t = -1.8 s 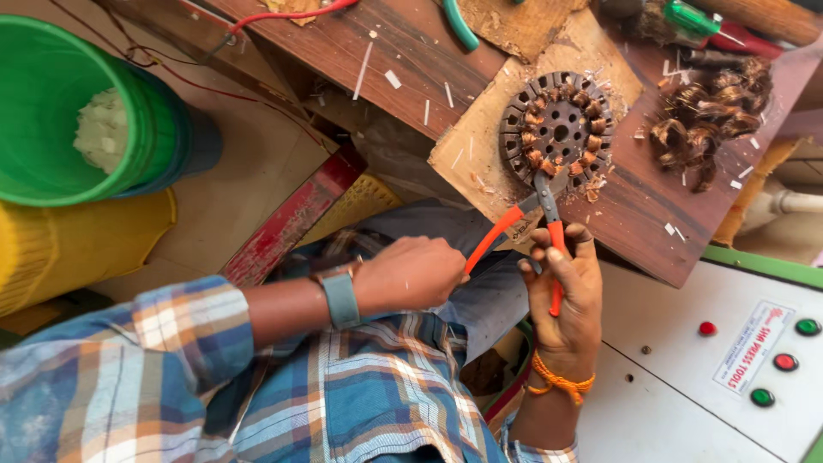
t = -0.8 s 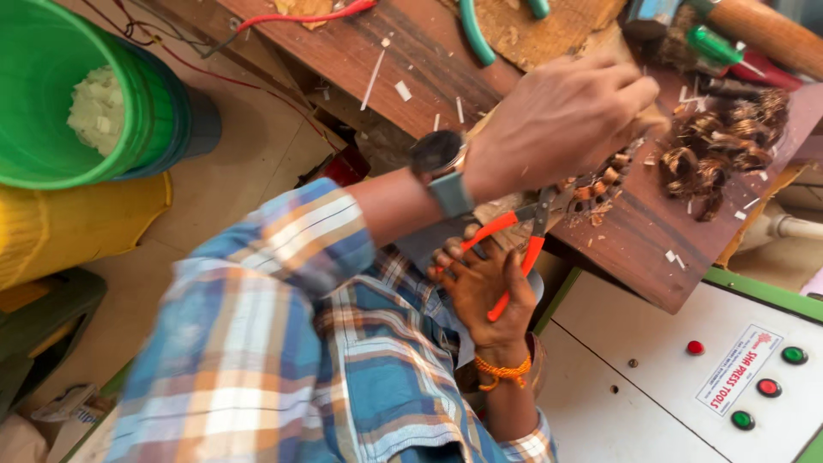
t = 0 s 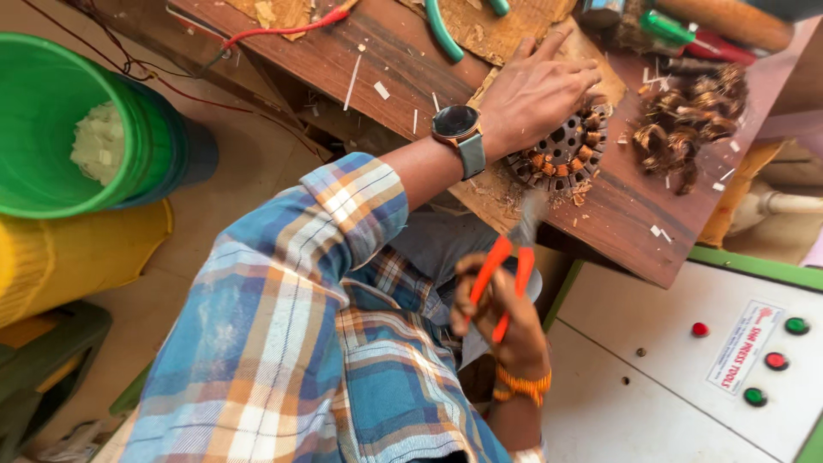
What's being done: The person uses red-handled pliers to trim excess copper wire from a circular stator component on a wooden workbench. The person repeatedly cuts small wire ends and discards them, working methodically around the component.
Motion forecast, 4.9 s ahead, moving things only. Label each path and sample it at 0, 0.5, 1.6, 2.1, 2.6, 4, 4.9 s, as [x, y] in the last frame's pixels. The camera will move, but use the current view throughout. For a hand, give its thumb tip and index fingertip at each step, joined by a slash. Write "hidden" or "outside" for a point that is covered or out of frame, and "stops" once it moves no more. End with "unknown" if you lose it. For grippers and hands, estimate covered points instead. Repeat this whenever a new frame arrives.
red-handled cutting pliers: [517, 244] [601, 282] [557, 207] [535, 208] [542, 204] [536, 214] [547, 228]
left hand: [593, 97]/[590, 75] [563, 303]/[556, 321] [576, 142]/[589, 93] [565, 148]/[592, 91] [549, 145]/[521, 127] [528, 163]/[505, 164] [519, 184]/[514, 175]
right hand: [501, 273]/[463, 268] [593, 328]/[615, 297] [578, 236]/[561, 205] [542, 231]/[543, 207] [566, 249]/[546, 219] [526, 233]/[477, 240] [517, 243]/[502, 257]

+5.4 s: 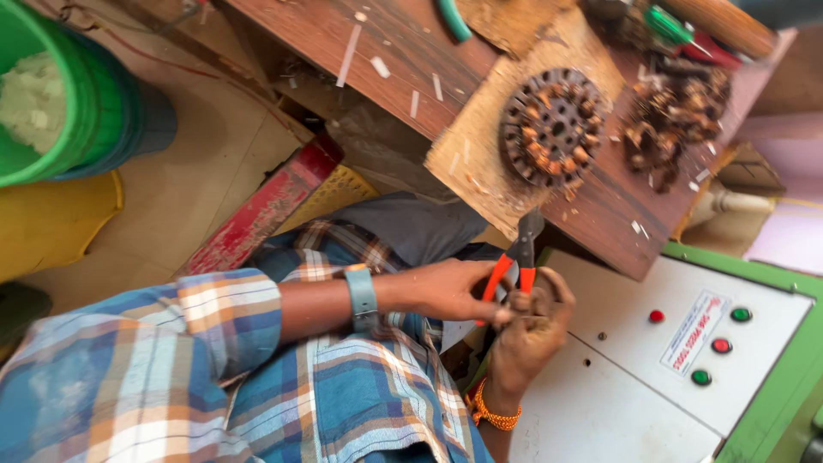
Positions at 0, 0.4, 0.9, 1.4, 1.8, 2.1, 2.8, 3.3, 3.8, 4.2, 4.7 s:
red-handled cutting pliers: [525, 255] [587, 285] [542, 213] [534, 203] [514, 207] [519, 209] [531, 208] [537, 203] [536, 207] [524, 210] [520, 239]
round stator with copper windings: [554, 127] [554, 127] [547, 127] [536, 134] [535, 138] [538, 142] [542, 141] [555, 132] stops
left hand: [509, 311]/[513, 285] [545, 278]/[518, 321] [616, 88]/[592, 66] [597, 131]/[581, 110] [587, 125]/[589, 115] [588, 141]/[590, 130] [588, 138]/[593, 125] [539, 117]/[516, 112] [456, 274]/[442, 263] [444, 276]/[433, 273] [538, 236]/[509, 222]
right hand: [524, 291]/[540, 274] [582, 314]/[596, 287] [551, 244]/[554, 217] [547, 236]/[544, 211] [528, 232]/[513, 233] [534, 242]/[512, 231] [557, 235]/[524, 221] [561, 252]/[525, 213] [545, 247]/[530, 214] [527, 246]/[474, 225] [499, 251]/[478, 231]

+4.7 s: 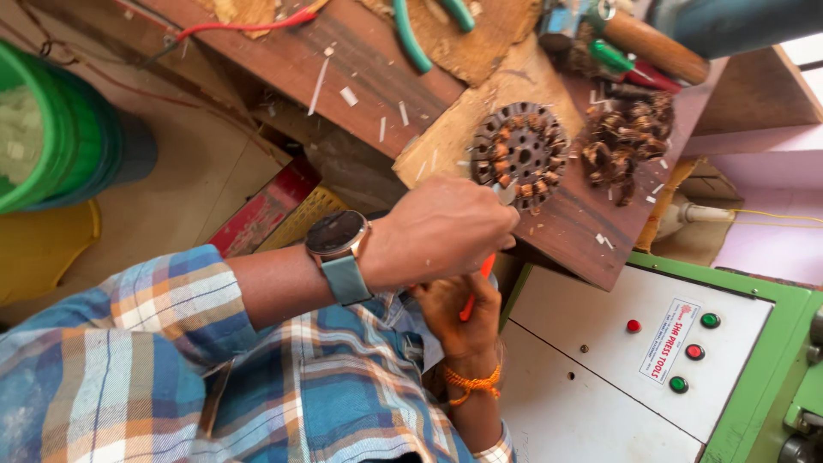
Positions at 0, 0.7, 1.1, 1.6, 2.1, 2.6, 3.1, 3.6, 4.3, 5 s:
red-handled cutting pliers: [491, 255] [483, 227] [489, 230] [499, 242] [547, 312] [509, 305] [568, 280] [544, 269] [511, 218] [495, 222]
left hand: [503, 249]/[476, 238] [455, 199]/[512, 161] [483, 170]/[490, 166] [478, 167]/[491, 159] [499, 173]/[500, 172] [490, 162]/[491, 161] [541, 295]/[540, 327] [513, 193]/[477, 227] [535, 151]/[548, 107] [526, 163]/[545, 120]
right hand: [472, 267]/[451, 249] [472, 252]/[428, 238] [454, 257]/[440, 246] [473, 277]/[454, 267] [505, 345]/[481, 320] [502, 345]/[485, 314] [570, 309]/[564, 284] [538, 308]/[541, 275] [521, 245]/[521, 218] [495, 236]/[510, 214]

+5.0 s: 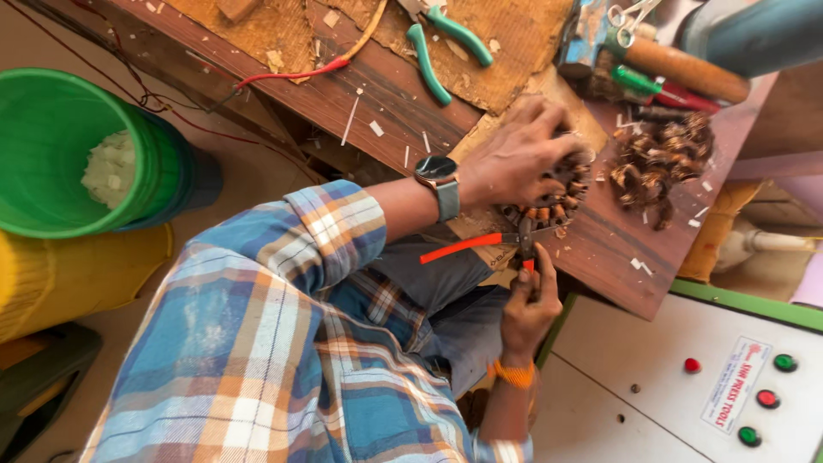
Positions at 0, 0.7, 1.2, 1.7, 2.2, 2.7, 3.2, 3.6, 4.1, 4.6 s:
red-handled cutting pliers: [526, 247] [527, 248] [526, 245] [521, 242] [513, 269] [513, 249] [513, 255] [508, 256] [505, 255] [514, 261]
left hand: [557, 188]/[575, 145] [551, 178]/[513, 165] [449, 302]/[429, 301] [435, 301]/[431, 300] [554, 195]/[547, 195] [518, 202]/[517, 197] [510, 207]/[499, 209] [510, 202]/[512, 206] [509, 211]/[517, 208] [510, 212]/[521, 211]
right hand: [526, 261]/[542, 239] [558, 283]/[540, 251] [536, 288]/[536, 255] [528, 280]/[487, 262] [512, 278]/[462, 267] [498, 297]/[499, 282] [517, 305]/[513, 285] [488, 302]/[453, 280] [485, 294]/[454, 281] [489, 299]/[468, 295]

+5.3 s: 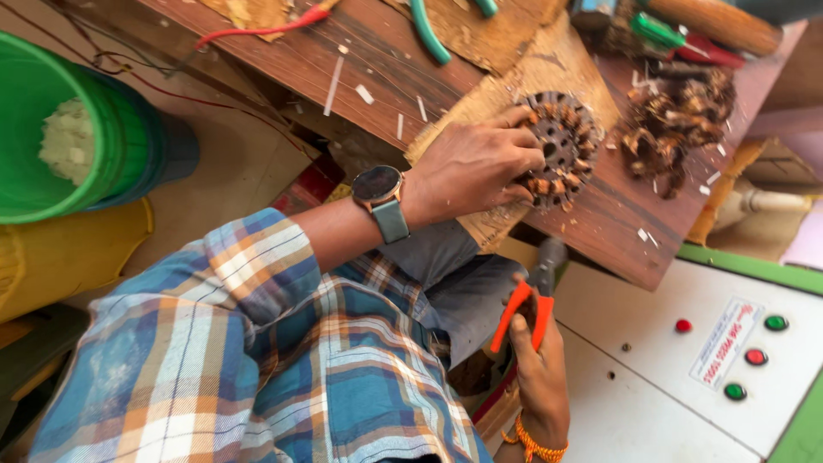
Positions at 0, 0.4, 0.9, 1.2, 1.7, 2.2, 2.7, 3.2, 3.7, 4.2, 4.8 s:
red-handled cutting pliers: [540, 283] [579, 321] [606, 308] [575, 295] [545, 255] [522, 233] [527, 229] [526, 219] [536, 222] [539, 226] [527, 235]
left hand: [523, 201]/[528, 171] [518, 167]/[520, 154] [520, 178]/[528, 153] [520, 296]/[505, 274] [499, 256]/[483, 297] [520, 185]/[566, 127] [494, 202]/[542, 185] [496, 197]/[548, 175] [442, 287]/[424, 283] [455, 321]/[456, 315] [567, 170]/[561, 133]
right hand: [519, 313]/[523, 282] [563, 352]/[541, 322] [599, 348]/[585, 308] [585, 337]/[554, 304] [545, 287]/[557, 257] [523, 269]/[530, 242] [534, 268]/[536, 233] [536, 252]/[534, 219] [538, 272]/[545, 227] [566, 260]/[497, 250] [541, 261]/[477, 265]

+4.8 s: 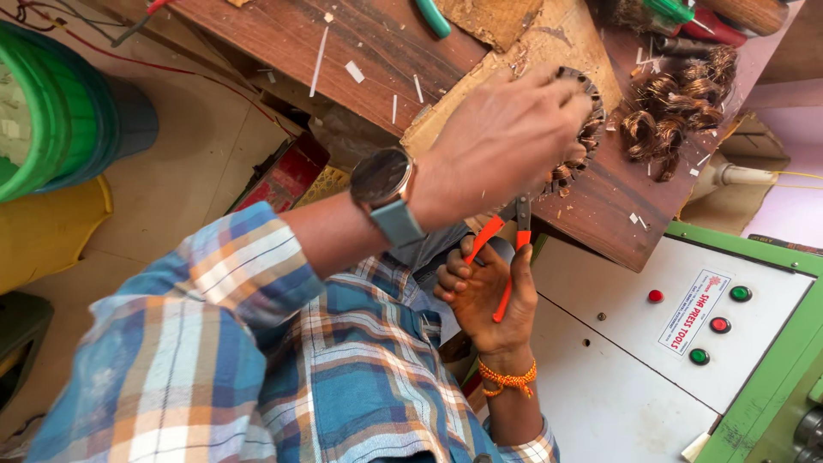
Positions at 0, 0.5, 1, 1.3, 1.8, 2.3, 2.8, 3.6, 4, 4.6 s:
red-handled cutting pliers: [521, 219] [518, 227] [506, 228] [509, 225] [504, 229] [511, 244] [517, 241] [623, 296] [585, 270] [523, 222]
round stator with copper windings: [550, 129] [541, 139] [529, 143] [526, 144] [528, 146] [530, 154] [529, 152] [529, 151] stops
small square cardboard sheet: [521, 71] [513, 127] [507, 122] [506, 126] [509, 125] [513, 127] [510, 128] [501, 137] [501, 137] [507, 124]
left hand: [565, 153]/[562, 114] [532, 139]/[568, 75] [520, 166]/[551, 88] [516, 164]/[545, 90] [518, 170]/[547, 94] [523, 170]/[552, 99] [520, 174]/[558, 103] [565, 336]/[540, 353] [517, 274]/[483, 251] [532, 156]/[550, 122]
right hand: [534, 245]/[470, 249] [503, 261]/[496, 239] [503, 258]/[528, 227] [507, 258]/[521, 229] [481, 273]/[453, 260] [486, 288]/[470, 288] [502, 270]/[503, 250] [613, 351]/[636, 302] [579, 307]/[589, 270] [535, 258]/[530, 226]

